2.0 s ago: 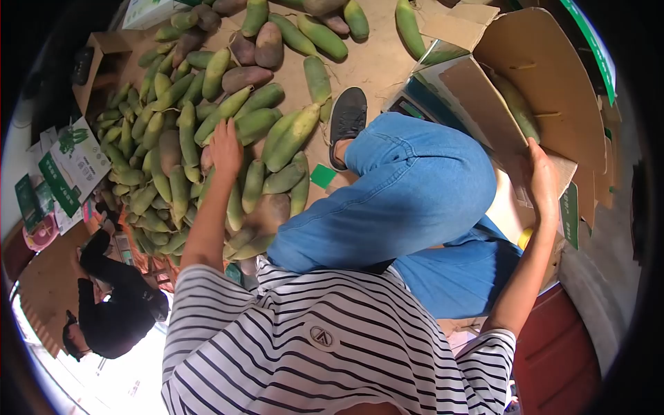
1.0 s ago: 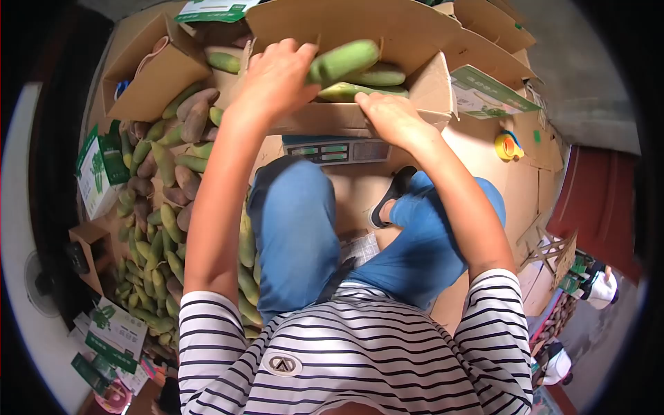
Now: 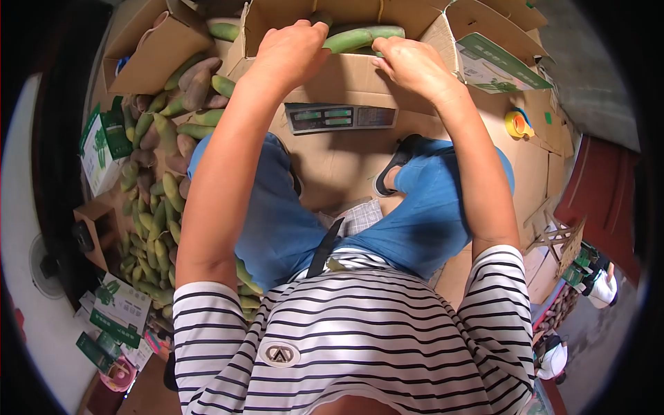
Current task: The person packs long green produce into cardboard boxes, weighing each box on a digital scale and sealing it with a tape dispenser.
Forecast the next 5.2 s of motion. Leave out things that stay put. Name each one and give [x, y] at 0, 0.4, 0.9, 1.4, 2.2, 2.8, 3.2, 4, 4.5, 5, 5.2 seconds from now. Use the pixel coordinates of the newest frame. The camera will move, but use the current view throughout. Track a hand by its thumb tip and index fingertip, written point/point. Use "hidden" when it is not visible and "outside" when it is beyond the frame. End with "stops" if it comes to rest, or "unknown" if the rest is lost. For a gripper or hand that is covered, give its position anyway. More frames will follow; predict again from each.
green and white cardboard box: [342, 52] [342, 52] [351, 31] [408, 63] [460, 301] [459, 275] [459, 275] [459, 275] [459, 275] hidden hidden
green and white cardboard box: [498, 52] [498, 52] [498, 52] [498, 52] [498, 52] [497, 53] [498, 61] [345, 13] [339, 48] [332, 48] [332, 48]
thick green radish: [322, 21] [322, 21] [322, 21] [440, 36] hidden hidden hidden hidden hidden hidden hidden
long green radish: [353, 39] [358, 35] [358, 35] [428, 80] hidden hidden hidden hidden hidden hidden hidden
left hand: [322, 51]/[317, 35] [350, 100]/[363, 47] [360, 74]/[363, 67] [422, 112]/[425, 111] [490, 171]/[502, 170] [377, 103]/[378, 83] [380, 107]/[377, 88] [363, 128]/[364, 106] [372, 201]/[384, 158] [241, 220]/[230, 217] [256, 216]/[239, 214]
right hand: [375, 61]/[383, 51] [370, 70]/[377, 59] outside [486, 55]/[490, 53] [457, 337]/[451, 341] [520, 77]/[524, 63] [516, 81]/[514, 77] [374, 51]/[366, 41] [336, 96]/[325, 53] [340, 82]/[311, 56] [330, 81]/[299, 58]

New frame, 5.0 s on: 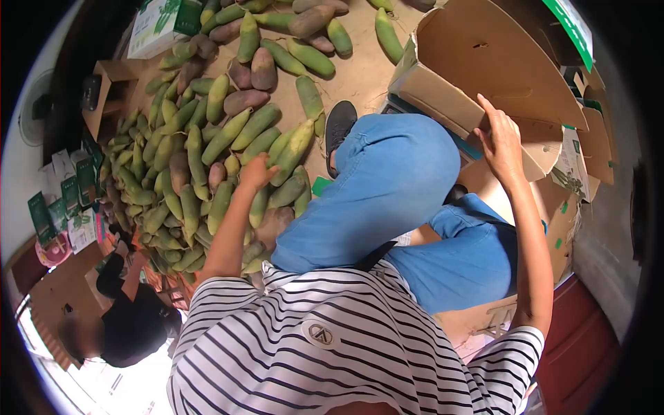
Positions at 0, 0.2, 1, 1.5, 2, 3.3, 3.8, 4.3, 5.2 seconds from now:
pale-tipped green radish: [294, 150] [302, 140] [508, 98] hidden hidden hidden hidden hidden hidden
dull green radish: [287, 192] [287, 192] [290, 189] [292, 187] [299, 104] hidden hidden hidden hidden
brownish green radish: [275, 223] [275, 223] [275, 223] [275, 223] [275, 223] [284, 208] [440, 57] hidden hidden
long green radish: [302, 195] [302, 195] [302, 195] [302, 195] [302, 195] [302, 195] [302, 195] [302, 195] [420, 15]
left hand: [278, 169]/[266, 158] [292, 173]/[275, 161] [491, 95]/[485, 62] [294, 193]/[288, 172] [315, 122]/[286, 91] [295, 215]/[276, 206] [445, 54]/[417, 29] [300, 183]/[285, 174] [402, 25]/outside
right hand: [481, 130]/[482, 96] [476, 124]/[475, 89] [476, 123]/[476, 109] [471, 122]/[468, 97] [473, 121]/[473, 98] [472, 120]/[469, 97] [473, 121]/[473, 101] [472, 121]/[469, 99] [478, 122]/[475, 106]

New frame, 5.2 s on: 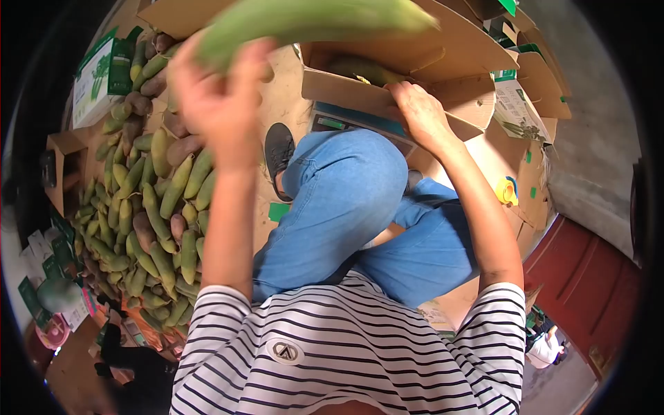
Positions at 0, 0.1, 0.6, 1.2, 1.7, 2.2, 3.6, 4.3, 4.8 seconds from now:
long green radish: [311, 21] [392, 42] [396, 66] [396, 66] [396, 66] [396, 66] [396, 66] hidden hidden
tapered green radish: hidden hidden hidden [189, 242] [180, 230] [187, 200] [214, 166] stops
thick green radish: [206, 230] [206, 230] [206, 230] [206, 230] [206, 230] [206, 230] [213, 231] [398, 52] [400, 69]
left hand: [264, 48]/[225, 35] [324, 52]/[296, 32] [221, 232]/[209, 227] [189, 254]/[182, 249] [191, 243]/[171, 238] [193, 201]/[173, 196] [234, 257]/[218, 249] [327, 60]/[297, 35] [208, 192]/[194, 179]

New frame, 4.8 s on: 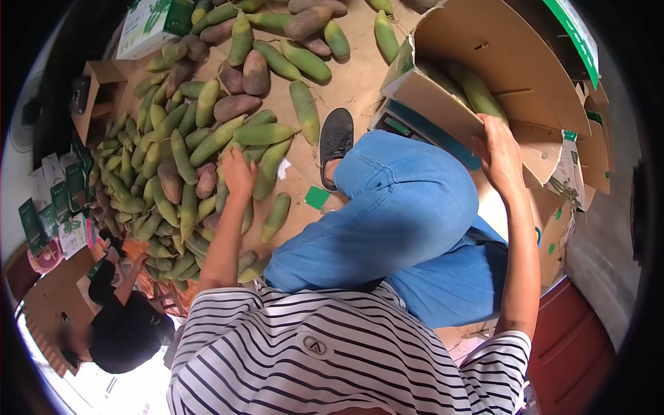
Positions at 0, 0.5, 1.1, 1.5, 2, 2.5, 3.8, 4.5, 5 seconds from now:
green and white cardboard box: [488, 88] [488, 88] [488, 88] [488, 88] [488, 88] [488, 88] [522, 272] [443, 339] [447, 324]
tapered green radish: [265, 134] [283, 147] [512, 66] hidden hidden hidden hidden hidden hidden
thick green radish: [477, 91] [477, 91] [477, 91] [477, 91] [477, 91] [477, 91] [511, 235] hidden hidden
left hand: [252, 159]/[241, 142] [286, 155]/[272, 152] [488, 88]/[499, 44] [439, 148]/[443, 118] [406, 145]/[410, 121] [560, 191]/[585, 153] [530, 288]/[533, 291] [555, 266]/[566, 266] [501, 187]/[505, 176]
right hand: [479, 139]/[481, 118] [483, 138]/[488, 116] [495, 147]/[502, 141] [498, 153]/[505, 142] [509, 145]/[512, 146] [511, 139]/[515, 139] [538, 306]/[537, 306] [460, 358]/[456, 362] [580, 139]/[568, 137]

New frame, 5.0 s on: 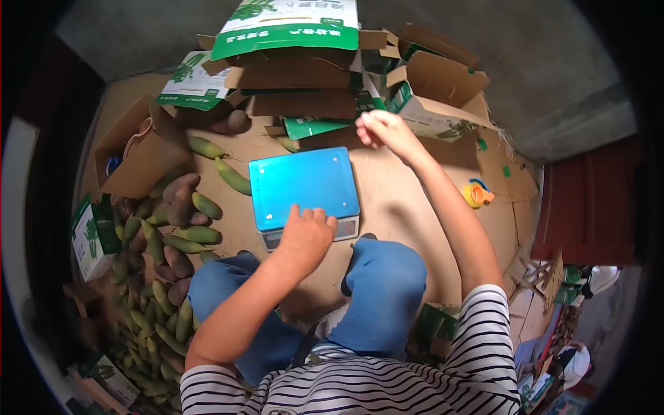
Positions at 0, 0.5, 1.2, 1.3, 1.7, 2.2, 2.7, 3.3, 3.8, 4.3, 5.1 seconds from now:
green and white cardboard box: [290, 36] [296, 49] [286, 164] [272, 174] [290, 180] [289, 185] [300, 178] stops
curved green radish: hidden hidden hidden hidden hidden hidden [229, 315] [231, 302] [295, 147] [275, 193] [275, 193]
left hand: [325, 236]/[322, 226] [321, 233]/[322, 226] [301, 243]/[298, 221] [303, 249]/[299, 225] [299, 247]/[299, 225] [333, 346]/[338, 314] [227, 332]/[218, 330] [240, 320]/[231, 315] [267, 191]/[254, 159] [205, 290]/[198, 286] [217, 297]/[208, 296]
right hand: [364, 116]/[361, 125] [352, 33]/[351, 30] [272, 188]/[272, 182] [267, 210]/[267, 200] [299, 239]/[281, 209] [279, 248]/[269, 204] [280, 228]/[267, 192] [284, 226]/[274, 195] [290, 226]/[289, 202] [284, 230]/[279, 205] [282, 228]/[278, 203]

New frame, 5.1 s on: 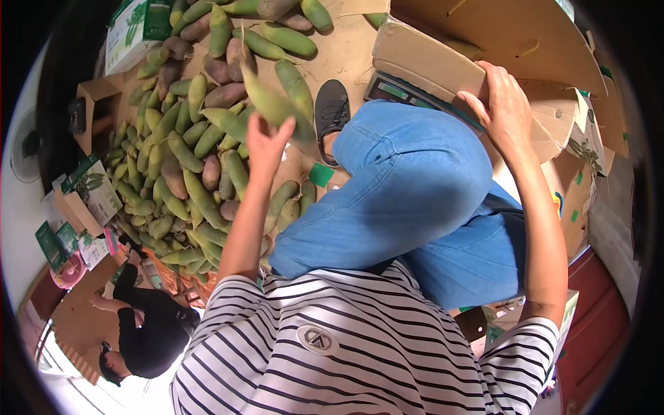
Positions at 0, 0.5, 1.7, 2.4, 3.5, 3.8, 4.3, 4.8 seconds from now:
green and white cardboard box: hidden hidden hidden hidden [600, 277] [600, 277] [554, 224] [548, 269]
pale-tipped green radish: [275, 104] [493, 68] hidden hidden hidden hidden hidden hidden
green radish: hidden hidden [300, 146] [307, 128] hidden hidden hidden hidden
left hand: [292, 120]/[276, 112] [442, 1]/outside [294, 113]/[285, 109] [317, 205]/[306, 194] [593, 143]/[604, 119] [512, 124]/[521, 92] [498, 105]/[512, 83] [500, 106]/[511, 86]
right hand: [463, 92]/[481, 64] [462, 93]/[480, 68] [460, 89]/[480, 65] [463, 89]/[481, 64] [472, 95]/[488, 73] [598, 159]/[594, 152] [524, 183]/[522, 179] [533, 300]/[536, 297]

